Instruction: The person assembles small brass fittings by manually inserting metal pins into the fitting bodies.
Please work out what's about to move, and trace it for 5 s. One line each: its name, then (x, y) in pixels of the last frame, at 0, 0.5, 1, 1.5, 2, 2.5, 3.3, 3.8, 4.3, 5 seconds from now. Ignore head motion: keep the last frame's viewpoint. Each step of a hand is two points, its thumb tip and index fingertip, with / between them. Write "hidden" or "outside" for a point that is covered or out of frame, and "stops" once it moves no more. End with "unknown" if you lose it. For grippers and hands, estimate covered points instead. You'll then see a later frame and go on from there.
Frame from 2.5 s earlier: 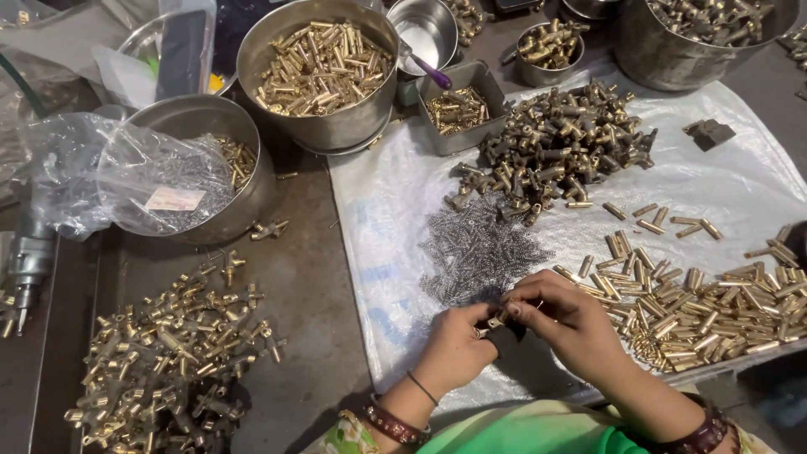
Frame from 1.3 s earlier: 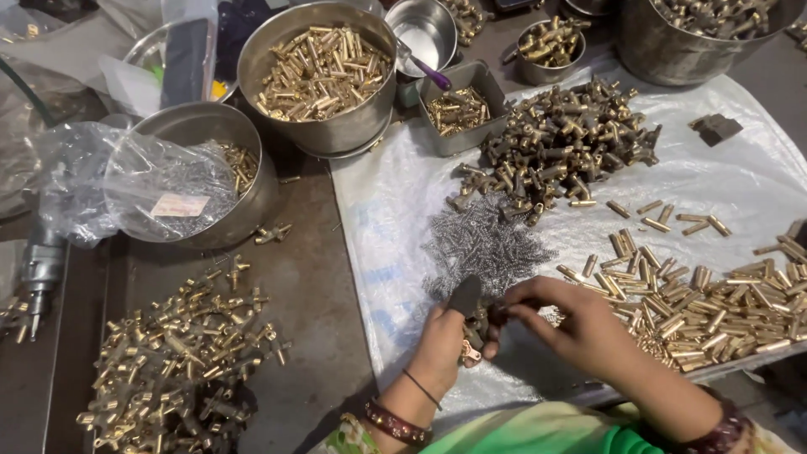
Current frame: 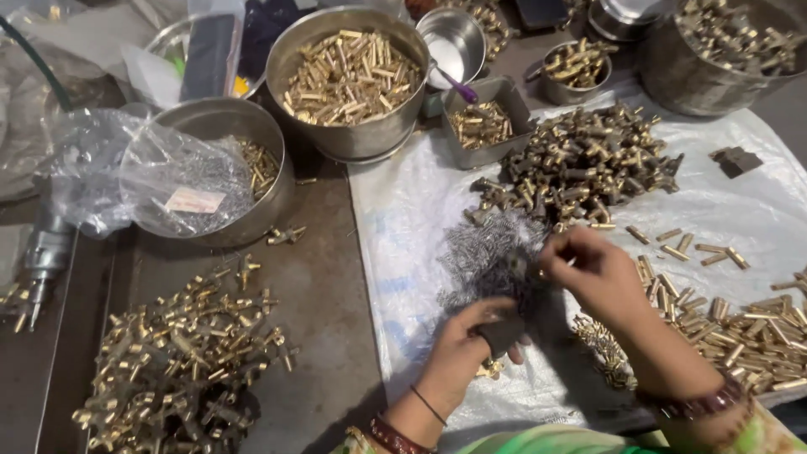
handful of brass fitting bodies: (492, 361) (496, 336) (513, 344) (519, 354) (518, 358) (507, 342) (508, 354) (485, 365) (489, 365) (464, 350)
left hand: (508, 326)/(517, 307) (510, 327)/(518, 319) (522, 349)/(535, 333) (513, 379)/(528, 353) (518, 376)/(531, 357) (521, 356)/(538, 346) (518, 377)/(528, 360) (490, 317)/(509, 337) (484, 310)/(503, 320) (460, 332)/(478, 327)
right hand: (547, 261)/(547, 257) (544, 334)/(545, 315) (557, 335)/(556, 308) (559, 342)/(545, 326) (548, 363)/(541, 351) (587, 293)/(595, 278) (533, 354)/(523, 335) (597, 301)/(591, 286) (527, 352)/(521, 337) (529, 339)/(531, 322)

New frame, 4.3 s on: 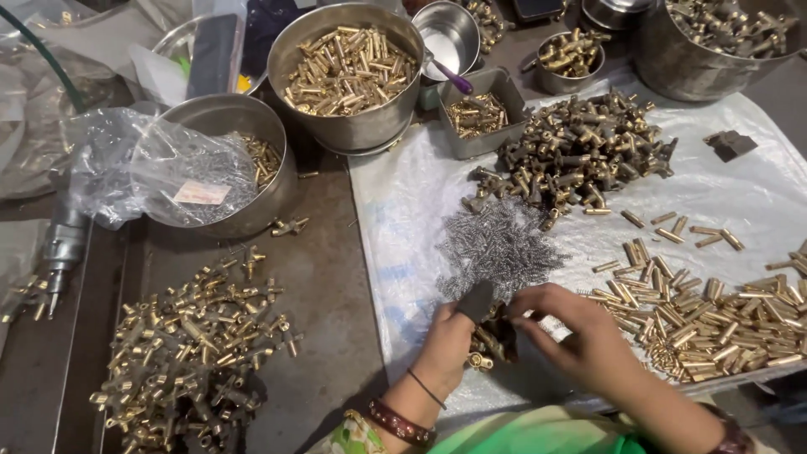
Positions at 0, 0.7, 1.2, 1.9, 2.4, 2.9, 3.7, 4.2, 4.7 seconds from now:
handful of brass fitting bodies: (487, 344) (463, 332) hidden hidden hidden hidden hidden hidden hidden
handful of brass fitting bodies: hidden hidden (577, 202) (501, 314) (512, 328) (511, 324) (511, 325) (520, 333) (495, 330)
left hand: (481, 291)/(500, 301) (459, 315)/(477, 309) (245, 290)/(233, 246) (503, 340)/(519, 311) (528, 343)/(527, 319) (520, 343)/(529, 322) (510, 349)/(525, 324) (518, 357)/(527, 341) (499, 307)/(511, 320)
right hand: (522, 328)/(516, 313) (525, 318)/(527, 303) (568, 207)/(579, 189) (562, 323)/(563, 305) (534, 328)/(529, 316) (616, 275)/(614, 254) (561, 295)/(546, 285) (543, 320)/(536, 317) (586, 296)/(582, 286)

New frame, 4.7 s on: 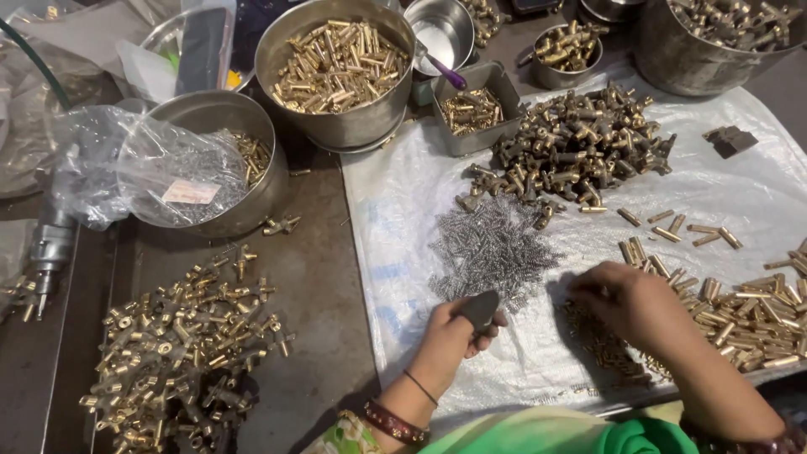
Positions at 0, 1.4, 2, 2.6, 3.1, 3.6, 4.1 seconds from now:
handful of brass fitting bodies: (484, 330) (487, 339) (488, 331) (494, 310) (490, 313) (497, 318) (499, 331)
left hand: (489, 307)/(500, 321) (491, 304)/(505, 326) (492, 333)/(512, 316) (501, 325)/(506, 312) (497, 332)/(507, 318) (498, 338)/(509, 319) (504, 346)/(503, 330)
right hand: (576, 295)/(572, 285) (534, 273)/(537, 260) (562, 223)/(557, 201) (573, 263)/(567, 250) (542, 301)/(548, 281) (534, 303)/(539, 283) (523, 337)/(514, 321)

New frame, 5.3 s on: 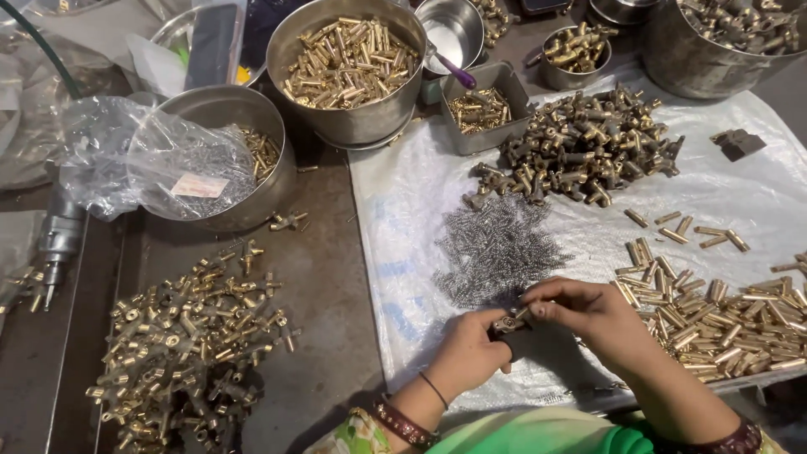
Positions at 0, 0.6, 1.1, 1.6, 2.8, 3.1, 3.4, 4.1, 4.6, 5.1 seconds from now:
handful of brass fitting bodies: (509, 323) (518, 335) (492, 338) (483, 329) (495, 344) (498, 348) (494, 307) (511, 325) (500, 312) (498, 308)
left hand: (509, 349)/(522, 330) (519, 359)/(524, 357) (502, 305)/(518, 327) (481, 287)/(503, 323) (503, 318)/(516, 329) (508, 325)/(517, 334) (513, 314)/(507, 284) (510, 345)/(516, 318) (512, 328)/(516, 312) (509, 326)/(515, 316)
right hand: (538, 316)/(527, 307) (533, 328)/(520, 323) (602, 309)/(587, 288) (566, 310)/(573, 299) (583, 218)/(601, 180) (577, 220)/(593, 201) (546, 274)/(560, 256) (551, 308)/(548, 290) (540, 316)/(532, 305) (539, 321)/(529, 307)

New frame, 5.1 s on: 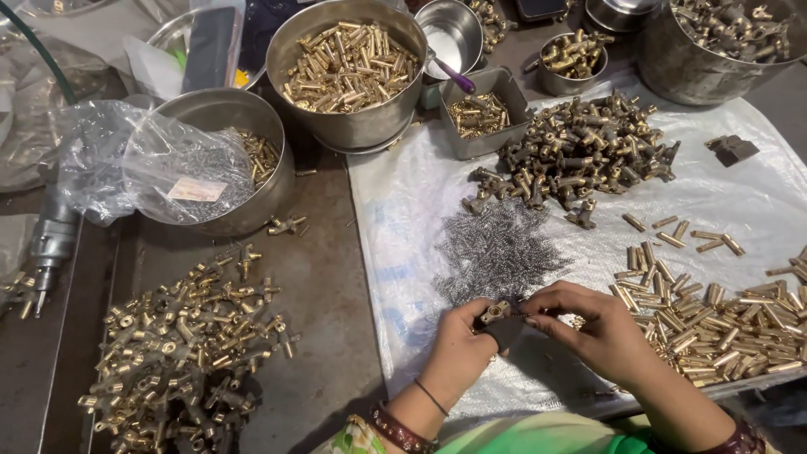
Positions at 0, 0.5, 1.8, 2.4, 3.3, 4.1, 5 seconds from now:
handful of brass fitting bodies: (497, 313) (500, 313) (509, 347) (501, 336) (489, 346) (484, 338) (495, 344)
left hand: (508, 330)/(514, 320) (518, 330)/(519, 314) (520, 364)/(534, 356) (507, 351)/(509, 338) (494, 300)/(514, 332) (481, 290)/(500, 320) (504, 318)/(517, 330)
right hand: (538, 325)/(528, 312) (542, 308)/(533, 296) (545, 314)/(524, 295) (522, 331)/(520, 314) (556, 372)/(541, 346) (528, 318)/(520, 300) (566, 319)/(562, 305)

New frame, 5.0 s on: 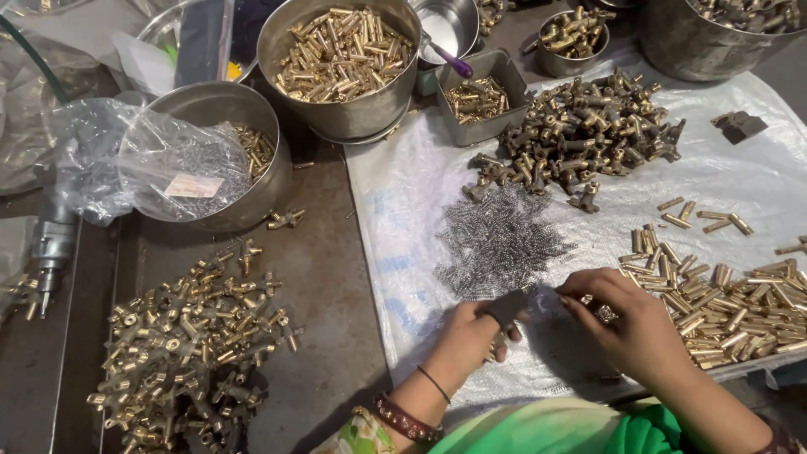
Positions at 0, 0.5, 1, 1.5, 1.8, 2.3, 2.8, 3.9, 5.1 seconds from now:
handful of brass fitting bodies: (499, 333) (456, 305) (464, 316) (479, 328) (482, 332) (482, 328) (190, 324) hidden hidden
heap of dark brass fitting bodies: (589, 132) (589, 132) (589, 132) (589, 132) (589, 132) (589, 132) (589, 132) (622, 151) (625, 158)
dark brass fitting body: hidden hidden hidden hidden hidden hidden hidden (678, 221) (534, 284)
left hand: (508, 307)/(522, 319) (444, 259)/(473, 282) (455, 262)/(482, 301) (475, 277)/(492, 302) (479, 283)/(495, 308) (469, 271)/(506, 312) (221, 336)/(190, 306) (391, 336)/(392, 286) (541, 306)/(543, 279)
right hand: (571, 306)/(567, 292) (508, 320)/(498, 306) (508, 312)/(501, 293) (507, 314)/(498, 297) (515, 324)/(500, 300) (536, 304)/(531, 290) (541, 217)/(538, 191) (691, 218)/(691, 202) (566, 282)/(568, 266)

